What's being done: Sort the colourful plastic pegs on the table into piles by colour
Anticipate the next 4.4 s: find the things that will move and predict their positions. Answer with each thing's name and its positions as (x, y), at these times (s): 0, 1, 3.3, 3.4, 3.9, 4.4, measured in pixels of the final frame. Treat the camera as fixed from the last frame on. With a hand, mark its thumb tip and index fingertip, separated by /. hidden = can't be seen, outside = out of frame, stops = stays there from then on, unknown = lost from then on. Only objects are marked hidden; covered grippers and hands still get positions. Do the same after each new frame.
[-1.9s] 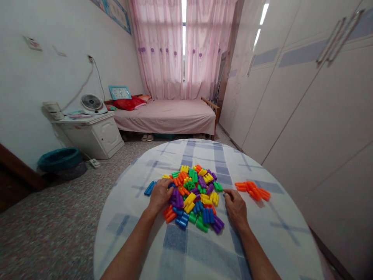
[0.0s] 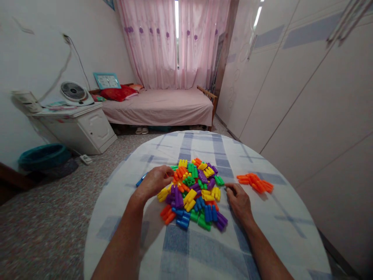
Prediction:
blue peg block: (210, 214) (212, 217) (153, 176) stops
bunch of blue peg blocks: (182, 219) (182, 219) (182, 219) (182, 219) (188, 219) (193, 222)

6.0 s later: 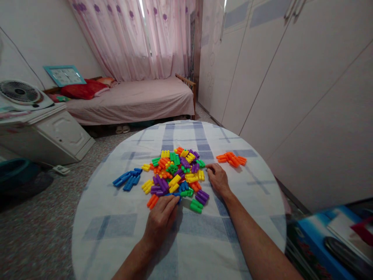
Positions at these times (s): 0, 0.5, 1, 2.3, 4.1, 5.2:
bunch of blue peg blocks: (176, 198) (179, 206) (151, 187) (156, 170) (131, 178) (131, 178)
green peg block: (201, 163) (201, 163) (201, 163) (201, 169) (203, 175) (205, 183)
green peg block: (185, 194) (185, 194) (154, 176) hidden (153, 155) (153, 155)
left hand: (174, 207)/(180, 199) (181, 213)/(182, 196) (159, 189)/(154, 174) (161, 171)/(158, 159) (160, 171)/(161, 167) (156, 168)/(156, 162)
right hand: (210, 170)/(205, 167) (210, 170)/(205, 167) (210, 170)/(206, 168) (206, 169)/(204, 169) (202, 172)/(200, 172) (204, 168)/(202, 167)

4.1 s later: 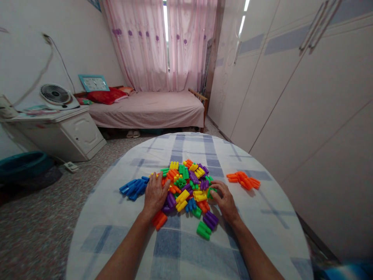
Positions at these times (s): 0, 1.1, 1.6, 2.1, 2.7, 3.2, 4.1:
green peg block: (212, 194) (214, 203) stops

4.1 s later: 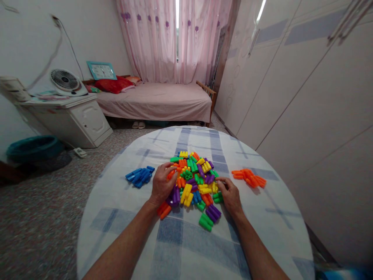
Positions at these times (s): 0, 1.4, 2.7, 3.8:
left hand: (177, 173)/(179, 169) (171, 172)/(175, 169) (172, 179)/(178, 177) (174, 177)/(177, 172)

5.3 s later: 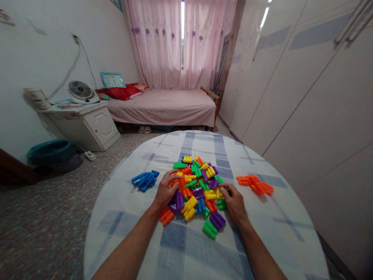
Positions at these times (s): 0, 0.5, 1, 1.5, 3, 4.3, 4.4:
left hand: (178, 182)/(182, 179) (180, 183)/(180, 179) (177, 182)/(181, 176) (175, 178)/(179, 175) (176, 176)/(179, 172) stops

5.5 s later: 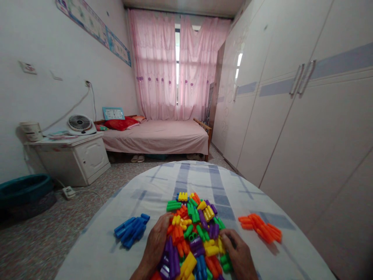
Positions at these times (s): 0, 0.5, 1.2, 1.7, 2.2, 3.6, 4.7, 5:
purple peg block: (214, 231) (214, 231) (214, 231) (214, 231) (214, 231) (214, 231) (223, 239) (226, 243)
right hand: (222, 235)/(219, 238) (223, 235)/(220, 238) (222, 235)/(220, 239) (223, 235)/(220, 239) (223, 235)/(220, 239) (217, 239)/(218, 224) (224, 234)/(223, 227) (232, 230)/(225, 226)

